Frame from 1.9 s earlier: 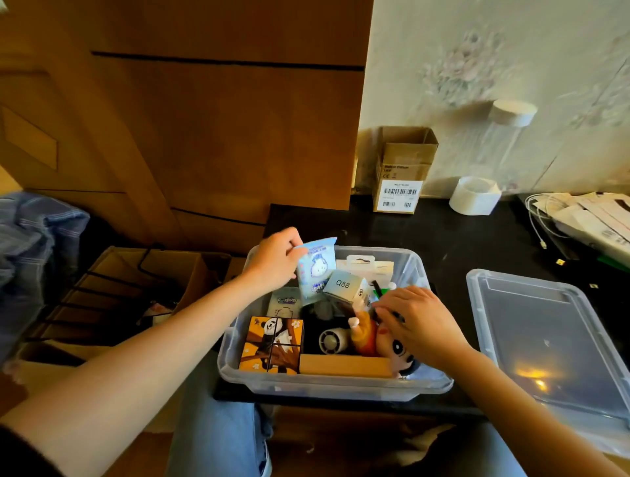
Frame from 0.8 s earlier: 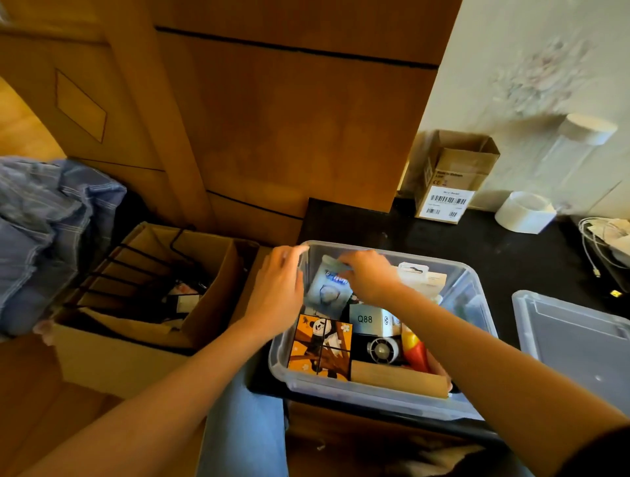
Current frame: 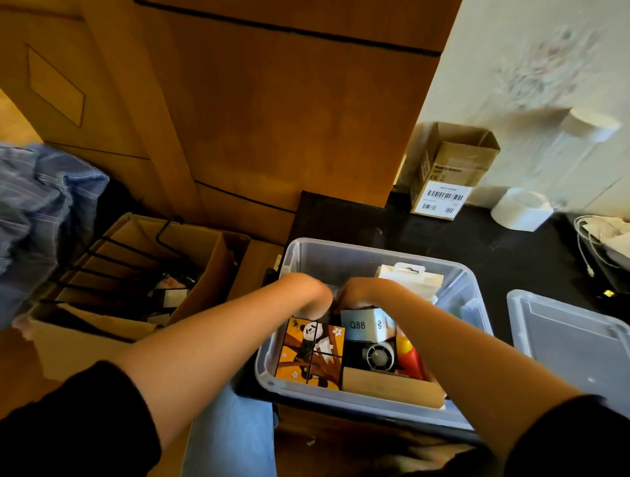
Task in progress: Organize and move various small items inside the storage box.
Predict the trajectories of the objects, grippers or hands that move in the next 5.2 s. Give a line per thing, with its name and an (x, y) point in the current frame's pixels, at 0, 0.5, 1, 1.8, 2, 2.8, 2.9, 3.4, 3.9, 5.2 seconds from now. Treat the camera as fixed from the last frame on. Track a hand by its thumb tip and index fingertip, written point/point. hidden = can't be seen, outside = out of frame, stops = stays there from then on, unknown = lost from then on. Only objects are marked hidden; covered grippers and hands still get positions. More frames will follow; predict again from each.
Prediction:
light blue tissue packet: (333, 297) (336, 295) (316, 297) (316, 297) (316, 297) hidden hidden hidden hidden hidden
cartoon boy figurine: (412, 360) (412, 360) (412, 360) (428, 361) (433, 360) (395, 286) (389, 278) (320, 287) (321, 290) (328, 303)
light blue Q88 box: (367, 324) (379, 327) (389, 318) (394, 317) (394, 317) (394, 317) (394, 317) (394, 317) (394, 317) (412, 290)
left hand: (307, 305)/(307, 306) (312, 308)/(327, 304) (353, 315)/(361, 306) (420, 333)/(417, 310) (420, 328)/(418, 317) (355, 288)/(357, 269) (343, 281)/(349, 265) (289, 272)/(293, 250) (295, 285)/(328, 256) (296, 282)/(323, 258)
right hand: (332, 309)/(342, 306) (341, 312)/(348, 302) (420, 299)/(404, 295) (436, 332)/(432, 319) (443, 324)/(437, 311) (406, 274)/(413, 262) (392, 270)/(405, 249) (309, 294)/(310, 256) (317, 294)/(320, 284) (420, 314)/(437, 276)

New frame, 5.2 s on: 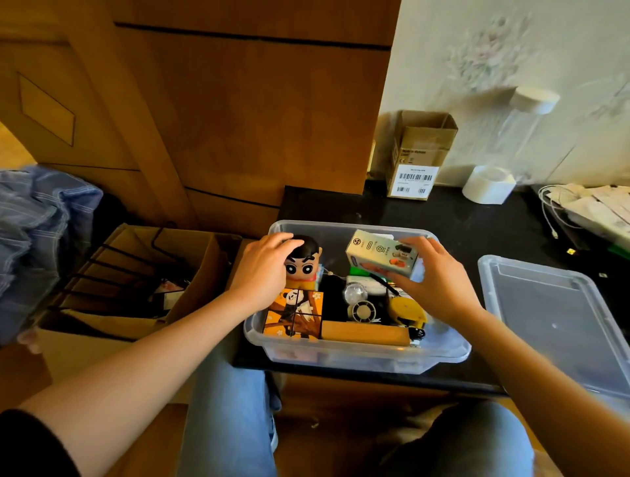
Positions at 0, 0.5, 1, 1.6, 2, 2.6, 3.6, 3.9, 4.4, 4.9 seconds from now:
cartoon boy figurine: (302, 265) (308, 265) (307, 236) stops
light blue Q88 box: (382, 255) (390, 257) (401, 260) (403, 264) (403, 266) (416, 255) (402, 268) stops
small grey handheld fan: (362, 311) (362, 311) (362, 311) (362, 311) (362, 311) (362, 311) (362, 311) (362, 311) (356, 293) (366, 296)
round clear crystal-like container: (355, 293) (355, 293) (358, 292) (363, 298) (369, 294) (349, 266) (290, 301) (289, 321) stops
white power bank with cord loop: hidden hidden hidden hidden hidden (364, 266) (312, 305) stops
left hand: (278, 257)/(301, 234) (280, 257)/(301, 237) (356, 286)/(356, 288) (368, 292)/(356, 282) (366, 297)/(361, 280) (357, 263)/(346, 264) (301, 300)/(322, 283) (296, 311)/(323, 285) (340, 271)/(360, 274) (354, 294)/(354, 280)
right hand: (388, 273)/(401, 238) (396, 272)/(410, 244) (396, 267)/(412, 233) (392, 273)/(409, 238) (393, 271)/(407, 239) (419, 248)/(440, 223) (399, 264)/(413, 235) (398, 267)/(410, 238) (396, 267)/(410, 236) (400, 262)/(415, 234)

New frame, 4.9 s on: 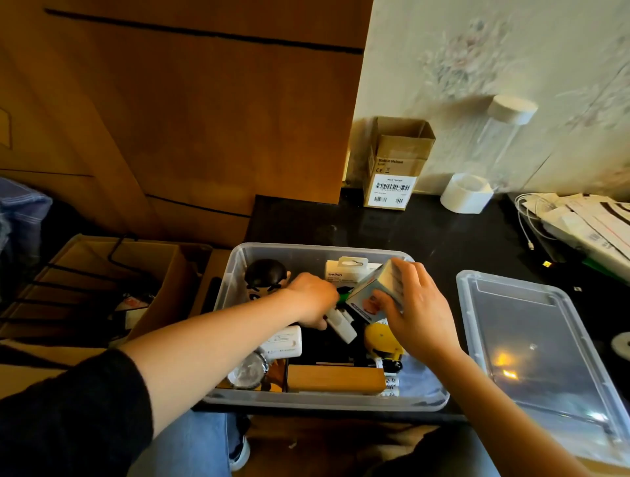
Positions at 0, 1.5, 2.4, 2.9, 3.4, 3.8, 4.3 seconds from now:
light blue Q88 box: (377, 292) (382, 286) (341, 291) (356, 296) (355, 280) (346, 291) (359, 296)
small grey handheld fan: (340, 324) (337, 348) (338, 342) stops
left hand: (327, 322)/(327, 305) (351, 334)/(362, 326) (320, 312)/(323, 310) (345, 294)/(343, 297) (346, 291)/(346, 260) (343, 298)/(357, 267) (353, 297)/(364, 273)
right hand: (374, 292)/(391, 260) (381, 288)/(399, 255) (341, 299)/(333, 267) (350, 304)/(350, 264) (361, 301)/(380, 270) (362, 308)/(362, 306) (359, 343)/(355, 341)

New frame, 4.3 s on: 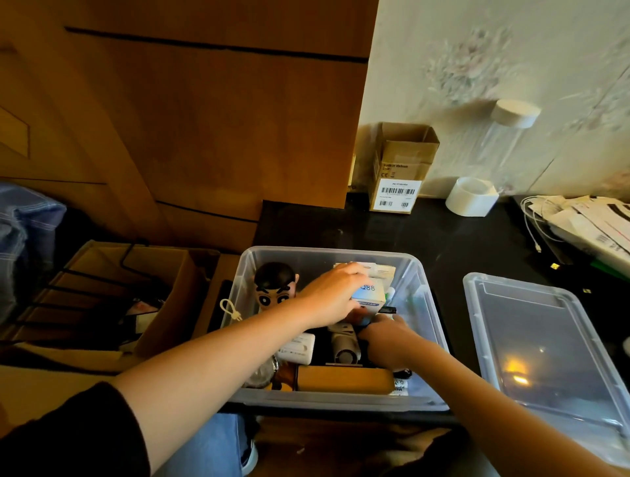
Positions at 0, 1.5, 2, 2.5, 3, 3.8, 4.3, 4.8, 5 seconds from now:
cartoon boy figurine: (276, 286) (276, 286) (276, 286) (276, 286) (276, 286) (276, 286) (276, 286) (277, 300) (272, 299)
light blue Q88 box: (366, 298) (362, 299) (361, 302) (353, 301) stops
small grey handheld fan: (345, 343) (348, 342) (346, 343) (364, 324) (346, 283) (384, 303) (395, 292) (315, 285) (312, 290)
left hand: (361, 299)/(371, 275) (354, 290)/(347, 290) (349, 279)/(342, 285) (312, 282)/(323, 285) (341, 312)/(344, 278) (320, 329)/(320, 313) (353, 330)/(344, 329) (281, 256)/(296, 255) (281, 264)/(297, 264)
right hand: (367, 345)/(363, 343) (342, 354)/(364, 352) (348, 345)/(372, 354) (357, 317)/(368, 318) (345, 287)/(345, 270) (376, 305)/(386, 287) (388, 292)/(404, 274) (312, 286)/(307, 270) (312, 286)/(305, 270)

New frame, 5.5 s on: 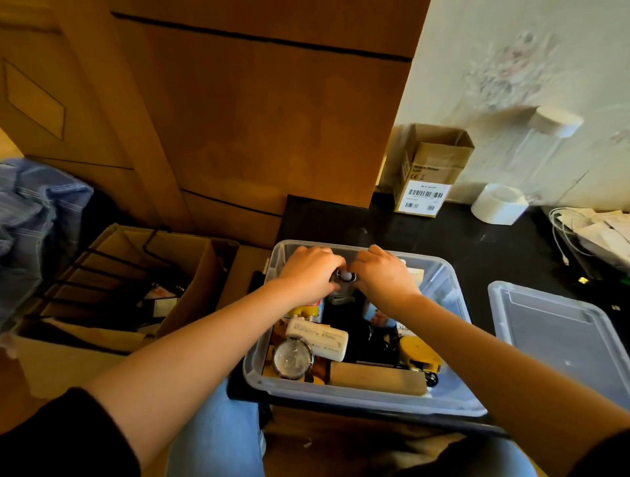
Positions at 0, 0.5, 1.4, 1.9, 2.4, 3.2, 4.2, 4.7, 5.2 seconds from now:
white power bank with cord loop: (317, 338) (317, 338) (360, 301) (372, 297) (343, 300) (336, 303) (335, 308) (340, 311) (333, 309)
left hand: (343, 281)/(346, 265) (350, 277)/(352, 274) (347, 276)/(352, 265) (343, 267)/(344, 270) (337, 271)/(335, 272) (331, 287)/(329, 285) (331, 283)/(329, 290) (328, 290)/(330, 299) (335, 293)/(330, 303)
right hand: (353, 274)/(345, 267) (344, 298)/(341, 293) (354, 312)/(359, 281) (367, 309)/(370, 275) (338, 308)/(341, 280) (347, 305)/(346, 294) (352, 322)/(345, 313) (341, 338)/(339, 328) (355, 315)/(349, 308)

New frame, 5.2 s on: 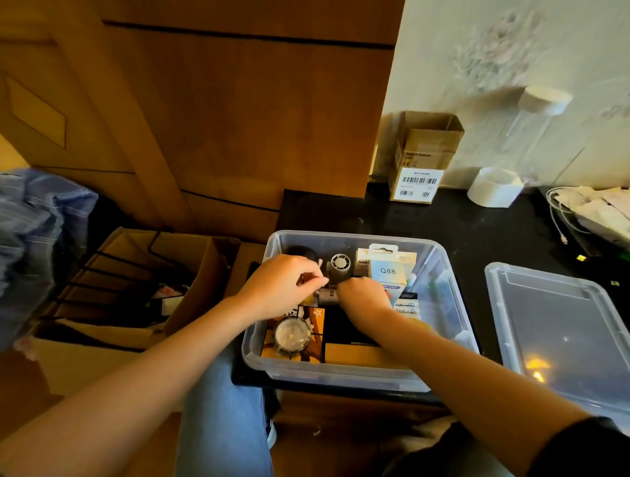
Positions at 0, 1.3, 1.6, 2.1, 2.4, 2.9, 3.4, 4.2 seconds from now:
white power bank with cord loop: (330, 296) hidden hidden hidden hidden hidden hidden (347, 300)
yellow tape measure: hidden (405, 333) (406, 337) (413, 317) (411, 304) (410, 331) (424, 328) (424, 328)
coiled black cable: hidden (365, 321) (366, 329) (362, 327) (354, 288) (340, 283) (355, 295) (347, 278)
coiled black cable: hidden (384, 329) (384, 329) (386, 327) (379, 300) (370, 292) (391, 293) (426, 271)
left hand: (327, 277)/(324, 287) (352, 333)/(377, 306) (350, 333)/(381, 314) (353, 334)/(376, 323) (363, 303)/(372, 295) (353, 288)/(358, 276) (361, 285)/(370, 276) (349, 262)/(355, 258)
right hand: (350, 300)/(345, 294) (405, 357)/(391, 321) (406, 347)/(395, 336) (405, 317)/(389, 299) (408, 300)/(399, 282) (384, 310)/(378, 285) (387, 302)/(382, 292) (442, 265)/(429, 262)

